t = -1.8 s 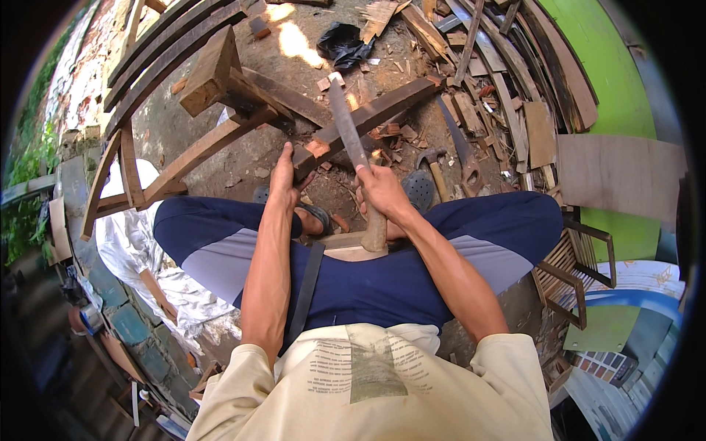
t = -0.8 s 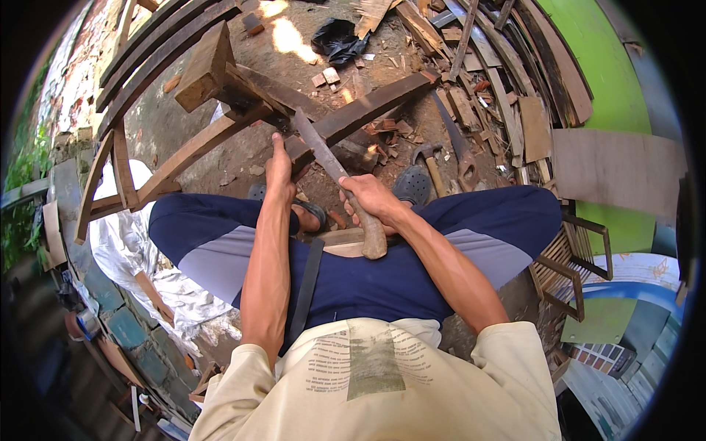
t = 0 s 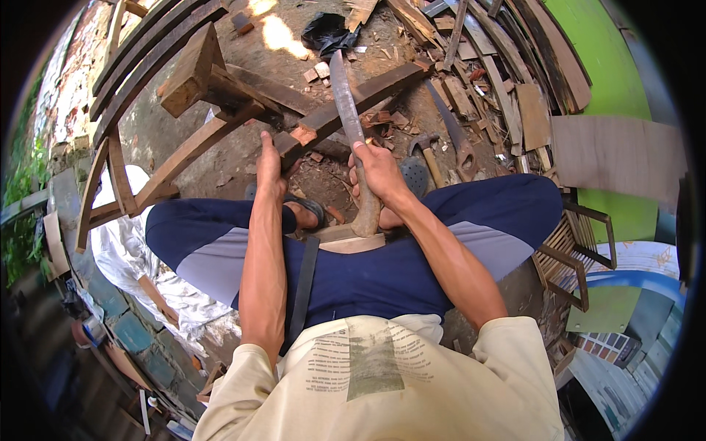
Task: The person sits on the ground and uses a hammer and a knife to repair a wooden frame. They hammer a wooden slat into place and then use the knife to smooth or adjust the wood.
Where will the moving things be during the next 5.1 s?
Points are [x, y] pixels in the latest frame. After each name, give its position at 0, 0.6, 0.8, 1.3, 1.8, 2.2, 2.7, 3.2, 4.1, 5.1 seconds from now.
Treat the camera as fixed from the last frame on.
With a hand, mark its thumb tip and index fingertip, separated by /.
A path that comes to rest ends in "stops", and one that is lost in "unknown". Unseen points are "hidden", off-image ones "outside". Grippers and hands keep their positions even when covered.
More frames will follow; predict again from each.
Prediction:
machete with wooden handle: [354, 136] [334, 175] [336, 172] [346, 142] [340, 153] [340, 161] [355, 159] [372, 173] [362, 181] [345, 180]
left hand: [262, 131]/[287, 138] [260, 134]/[284, 139] [259, 134]/[285, 137] [264, 131]/[283, 139] [263, 132]/[282, 137] [262, 135]/[286, 140] [265, 137]/[285, 140] [269, 133]/[285, 136] [277, 133]/[290, 139] [278, 135]/[292, 141]
right hand: [350, 149]/[347, 172] [336, 173]/[339, 196] [336, 171]/[338, 193] [347, 151]/[345, 175] [343, 150]/[341, 175] [341, 163]/[350, 182] [355, 173]/[354, 147] [396, 207]/[381, 182] [389, 213]/[372, 186] [362, 213]/[350, 183]

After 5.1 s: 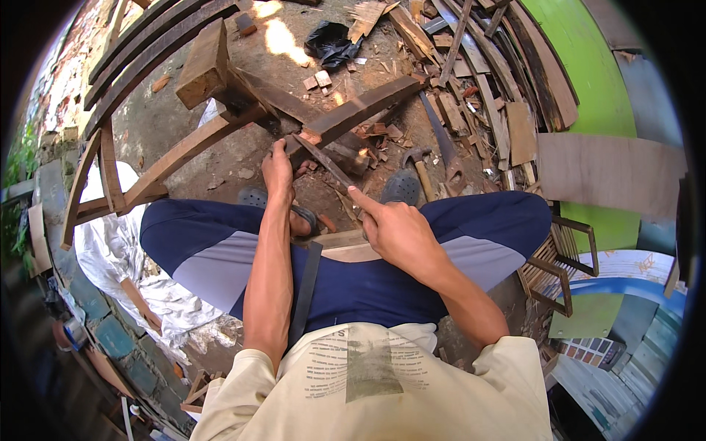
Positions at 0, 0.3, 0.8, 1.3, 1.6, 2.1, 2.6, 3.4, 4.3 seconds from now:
machete with wooden handle: [352, 187] [349, 189] [358, 193] [354, 190] [357, 167] [389, 195] [394, 204] [393, 205] [380, 200]
left hand: [281, 139]/[293, 146] [280, 139]/[295, 146] [278, 141]/[294, 148] [275, 144]/[290, 150] [277, 139]/[292, 146] [280, 138]/[292, 147] [281, 136]/[292, 143] [281, 138]/[288, 145] [285, 144]/[278, 152]
right hand: [367, 220]/[356, 191] [366, 220]/[356, 193] [378, 224]/[366, 195] [372, 222]/[359, 191] [372, 194]/[363, 163] [402, 204]/[388, 183] [410, 208]/[390, 193] [408, 209]/[390, 195] [397, 214]/[385, 193]

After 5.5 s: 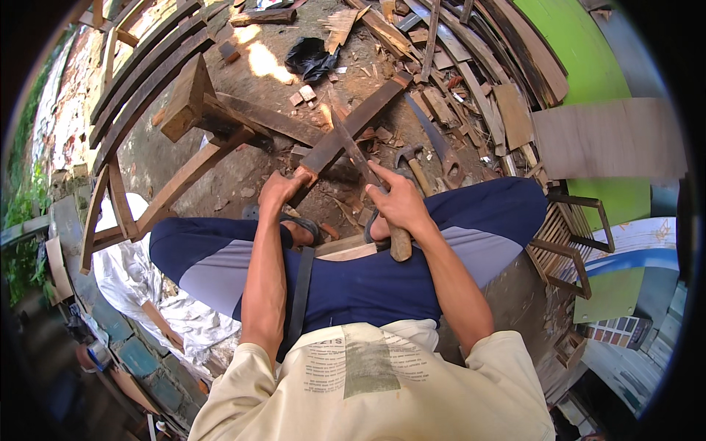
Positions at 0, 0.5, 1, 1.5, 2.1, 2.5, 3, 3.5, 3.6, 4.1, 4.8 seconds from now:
machete with wooden handle: [368, 174] [359, 179] [339, 170] [340, 177] [335, 187] [332, 174] [354, 192] [344, 192] [342, 193] [337, 196] [329, 194]
dark notched wooden slat: [351, 128] [351, 129] [343, 122] [342, 127] [341, 130] [340, 126] [334, 122] [335, 122] [335, 122] [335, 119] [336, 116]
left hand: [305, 176]/[281, 181] [291, 166]/[283, 182] [276, 146]/[290, 170] [272, 150]/[288, 176] [269, 154]/[283, 177] [265, 155]/[279, 176] [257, 152]/[271, 167] [258, 153]/[270, 167] [258, 154]/[269, 169] [258, 153]/[265, 166] [254, 147]/[263, 160]
right hand: [370, 189]/[373, 167] [364, 196]/[361, 168] [354, 185]/[341, 161] [351, 186]/[338, 165] [338, 192]/[333, 173] [344, 195]/[331, 171] [369, 215]/[355, 197] [355, 213]/[343, 197] [353, 213]/[340, 196] [345, 219]/[331, 195] [338, 217]/[323, 191]

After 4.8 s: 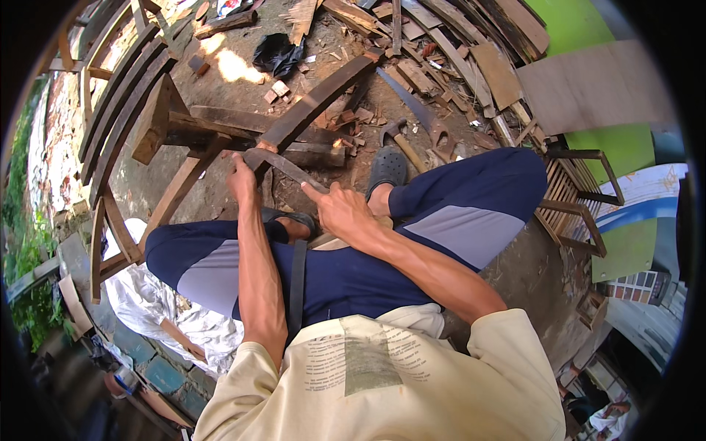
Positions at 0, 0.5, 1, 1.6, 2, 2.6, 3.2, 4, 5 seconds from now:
machete with wooden handle: [312, 184] [310, 185] [304, 182] [296, 172] [311, 151] [322, 144] [344, 135] [372, 151] [354, 143]
dark notched wooden slat: [311, 105] [312, 103] [311, 108] [313, 109] [313, 110] [309, 109] [324, 120] [339, 112] [338, 124]
left hand: [235, 152]/[247, 162] [235, 152]/[247, 165] [238, 153]/[249, 164] [242, 157]/[256, 169] [248, 152]/[260, 165] [251, 150]/[263, 160] [285, 156]/[273, 170] [303, 170]/[286, 186] [309, 168]/[315, 176]
right hand: [325, 205]/[306, 182] [317, 205]/[302, 181] [316, 204]/[303, 185] [313, 196]/[295, 173] [311, 164]/[304, 144] [324, 161]/[316, 144] [338, 147]/[340, 125] [362, 152]/[370, 144] [331, 132]/[321, 144]

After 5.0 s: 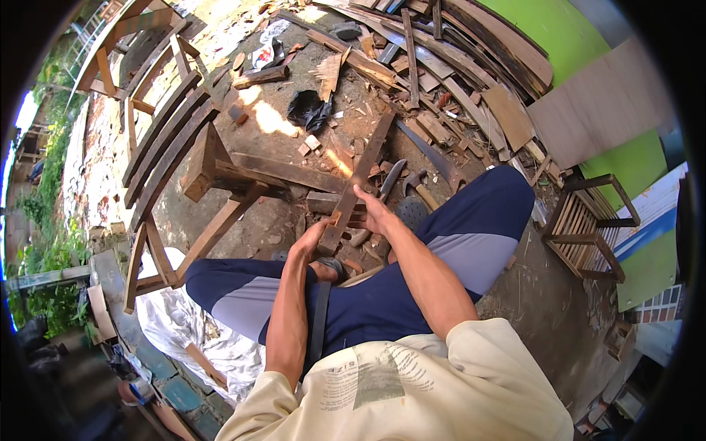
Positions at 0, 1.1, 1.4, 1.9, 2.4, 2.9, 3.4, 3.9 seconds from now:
dark notched wooden slat: [360, 179] [307, 97] [218, 91] [144, 113] [143, 132] [155, 133] [159, 129] [169, 126]
left hand: [334, 219]/[340, 226] [260, 195]/[262, 191] [185, 209]/[188, 208] [150, 190]/[153, 191] [153, 169]/[140, 172] [161, 174]/[151, 174] [162, 183]/[155, 180] unknown
right hand: [353, 186]/[345, 198] [335, 184]/[349, 146] [297, 126]/[275, 93] [192, 99]/[182, 83] [168, 107]/[159, 103] [185, 92]/[169, 98] [182, 100]/[170, 100] [186, 74]/[201, 66]

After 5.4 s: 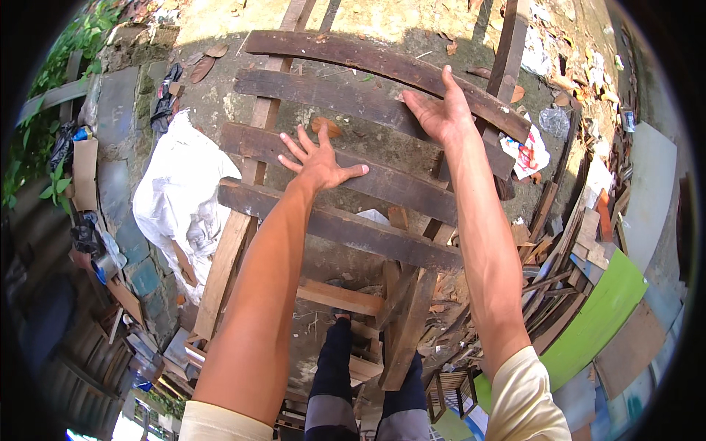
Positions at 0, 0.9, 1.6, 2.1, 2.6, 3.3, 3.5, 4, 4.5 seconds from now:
dark notched wooden slat: [392, 66] outside [371, 50] [386, 59] [380, 72] [390, 59] [393, 58] [396, 63] [388, 64]

